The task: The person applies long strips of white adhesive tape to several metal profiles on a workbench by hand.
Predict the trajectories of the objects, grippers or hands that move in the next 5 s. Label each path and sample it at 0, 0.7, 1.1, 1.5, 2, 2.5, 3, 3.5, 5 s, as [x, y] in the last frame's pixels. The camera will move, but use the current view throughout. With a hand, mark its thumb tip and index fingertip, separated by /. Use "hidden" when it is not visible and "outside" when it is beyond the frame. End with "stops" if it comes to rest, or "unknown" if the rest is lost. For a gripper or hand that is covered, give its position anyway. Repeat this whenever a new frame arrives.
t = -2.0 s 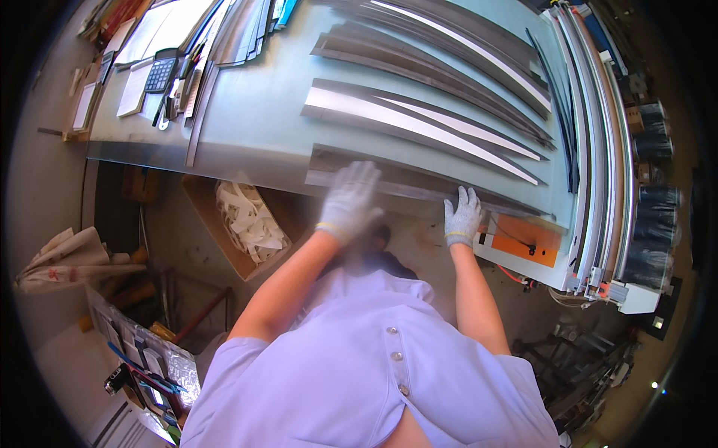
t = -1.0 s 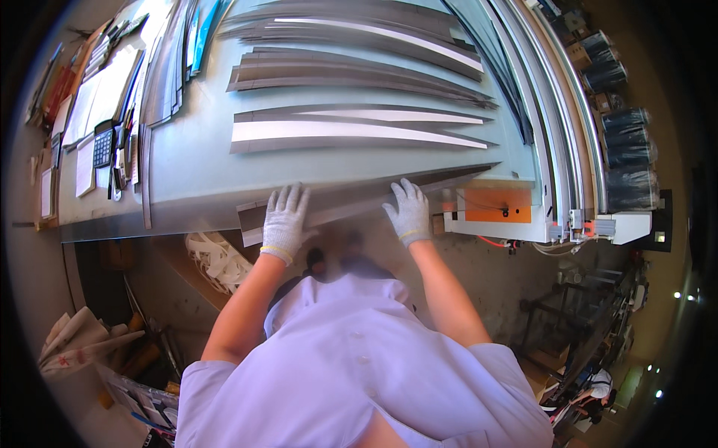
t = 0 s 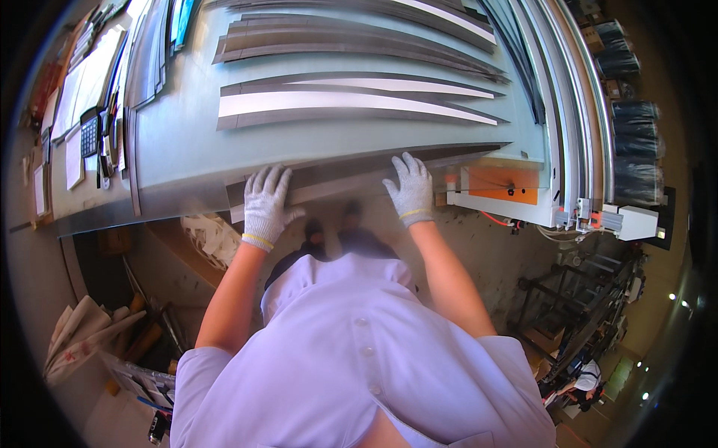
bare dark tapered metal profile: [350, 177] [348, 172] [350, 174] [351, 169] [328, 171] [355, 157] [463, 178] [522, 209] [154, 84]
left hand: [291, 193]/[287, 172] [266, 207]/[269, 187] [267, 206]/[273, 184] [260, 198]/[266, 176] [249, 204]/[252, 183] [264, 195]/[264, 173] [312, 183]/[315, 168] [358, 194]/[362, 192] [173, 198]/[171, 193]
right hand: [387, 182]/[396, 158] [430, 169]/[425, 154] [434, 173]/[426, 156] [459, 172]/[448, 154] [425, 172]/[416, 153] [433, 200]/[425, 177] [482, 162]/[490, 148] [517, 199]/[535, 186] [418, 138]/[407, 134]

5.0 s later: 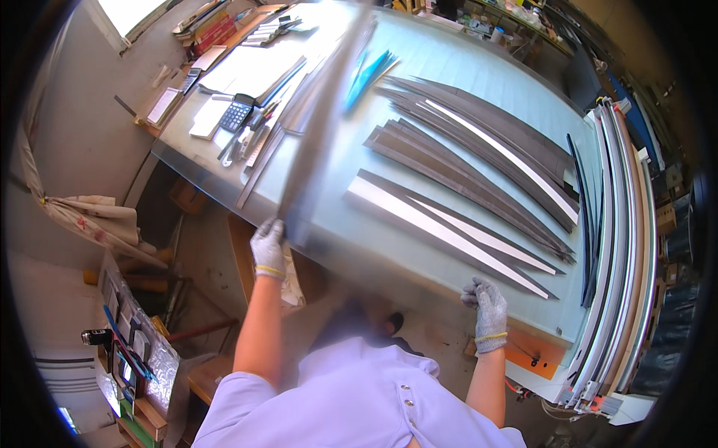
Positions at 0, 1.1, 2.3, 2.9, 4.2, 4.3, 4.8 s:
tapered metal profile with adhesive strip: [443, 233] [455, 253] [434, 270] [441, 273] stops
tapered metal profile with adhesive strip: hidden hidden [440, 262] [473, 273] [481, 276] stops
long white tape backing strip: [443, 233] [456, 252] [435, 269] [441, 272] stops
small brown scraper blade: [559, 332] [559, 332] [555, 329] [540, 308] [541, 307] [540, 308] [557, 312]
left hand: [280, 221]/[279, 216] [449, 257]/[467, 232] [440, 291]/[454, 267] [520, 321]/[532, 305] stops
right hand: [482, 286]/[475, 279] [520, 326]/[521, 326] [547, 336]/[548, 332] [541, 312]/[540, 312] [539, 311]/[541, 308] [538, 312]/[540, 309] [547, 316]/[556, 309]

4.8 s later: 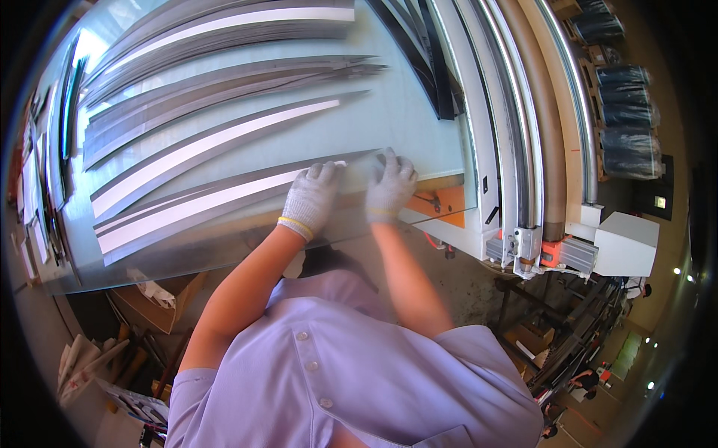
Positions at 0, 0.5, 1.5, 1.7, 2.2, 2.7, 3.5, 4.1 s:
left hand: [334, 195]/[340, 164] [329, 193]/[332, 169] [319, 187]/[332, 166] [321, 187]/[331, 165] [325, 190]/[329, 169] [321, 190]/[326, 168] [311, 193]/[321, 169] [323, 181]/[333, 160]
right hand: [377, 166]/[386, 150] [348, 178]/[351, 171] [341, 171]/[347, 168] [338, 173]/[343, 170] [337, 173]/[341, 173] [341, 166]/[348, 167] [341, 160]/[353, 162] [338, 176]/[342, 170]

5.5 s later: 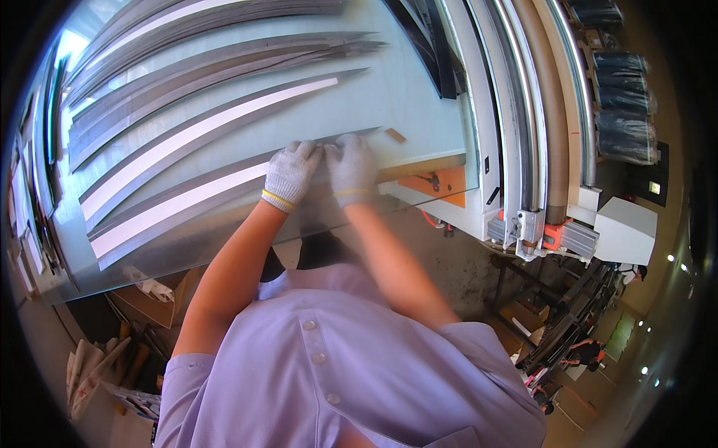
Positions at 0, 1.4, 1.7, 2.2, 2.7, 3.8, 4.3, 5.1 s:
tapered metal profile with adhesive strip: [213, 189] [214, 185] [214, 180] [222, 201] [220, 203] [201, 212] [185, 218] [183, 219]
tapered metal profile with adhesive strip: hidden hidden hidden [216, 191] [214, 192] [183, 208] [154, 224] [147, 230]
long white tape backing strip: [213, 188] [214, 183] [214, 178] [222, 199] [219, 201] [193, 215] [174, 222] [160, 232]
left hand: [311, 163]/[319, 146] [317, 165]/[322, 150] [312, 169]/[317, 153] [317, 177]/[321, 154] [299, 183]/[300, 162] [257, 204]/[254, 185] [209, 227]/[207, 207] [199, 234]/[190, 219]
right hand: [329, 148]/[342, 142] [331, 159]/[333, 158] [330, 161]/[335, 157] [330, 156]/[333, 155] [319, 186]/[321, 184] [280, 224]/[277, 222] [269, 306]/[274, 287] [199, 256]/[199, 257]

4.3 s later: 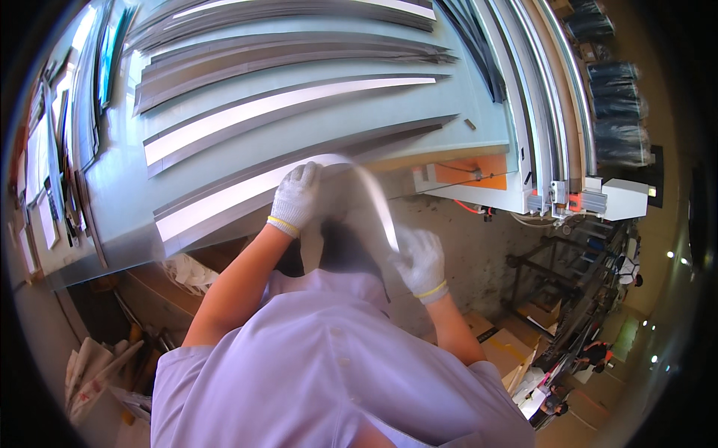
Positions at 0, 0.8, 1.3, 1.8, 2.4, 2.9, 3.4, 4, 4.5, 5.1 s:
tapered metal profile with adhesive strip: [286, 176] [282, 176] [268, 179] [272, 177] [272, 178] [270, 184] [291, 177] [287, 177] [296, 163] [291, 180]
tapered metal profile with adhesive strip: [282, 162] [278, 159] [266, 158] [269, 158] [270, 159] [286, 169] stops
long white tape backing strip: [292, 169] [273, 178] [244, 247] [223, 204] [193, 220] [193, 251] [184, 240] [142, 312] [123, 312] hidden
left hand: [313, 187]/[315, 167] [297, 196]/[289, 179] [229, 224]/[222, 211] [213, 223]/[205, 210] [205, 228]/[196, 213] [181, 237]/[171, 225] [171, 237]/[162, 224] [104, 331]/[103, 329] [106, 316]/[97, 307] [244, 229]/[216, 193]
right hand: [393, 251]/[401, 230] [319, 204]/[320, 205] [318, 305]/[311, 298] [252, 235]/[257, 207] [203, 229]/[205, 226] [215, 270]/[209, 266] [236, 209]/[235, 189] [234, 205]/[232, 184] [277, 196]/[280, 170] [308, 188]/[322, 165]

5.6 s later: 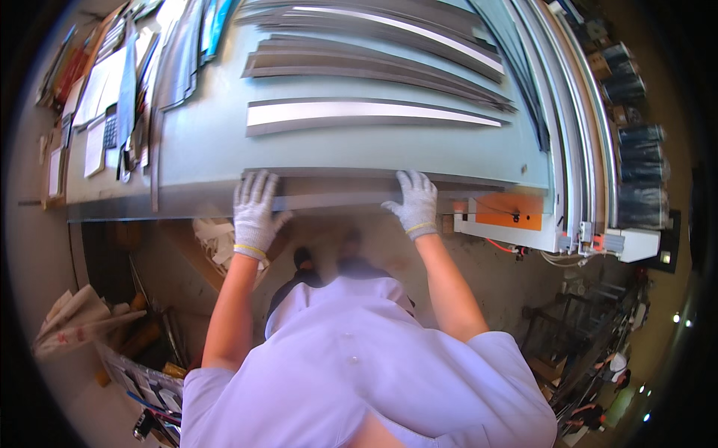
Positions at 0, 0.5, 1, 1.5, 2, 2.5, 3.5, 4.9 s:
tapered metal profile with adhesive strip: [365, 190] [393, 168] [388, 73] [403, 82] stops
tapered metal profile with adhesive strip: [371, 172] [371, 172] [381, 203] [394, 198] [398, 165] [402, 162] [398, 165] [398, 166]
small brown scraper blade: [524, 169] [524, 169] [524, 169] [524, 169] [532, 212] hidden hidden hidden
left hand: [288, 212]/[271, 173] [309, 169]/[316, 155] [316, 72]/[321, 54] [410, 193]/[421, 163] [467, 176]/[477, 154] [497, 177]/[502, 163] [494, 181]/[500, 163] [489, 181]/[494, 165]
right hand: [388, 203]/[403, 174] [417, 167]/[412, 154] [471, 184]/[482, 173] [519, 177]/[519, 169] [522, 214]/[529, 215] [512, 168]/[511, 168] [505, 164]/[506, 164] [500, 173]/[502, 161]

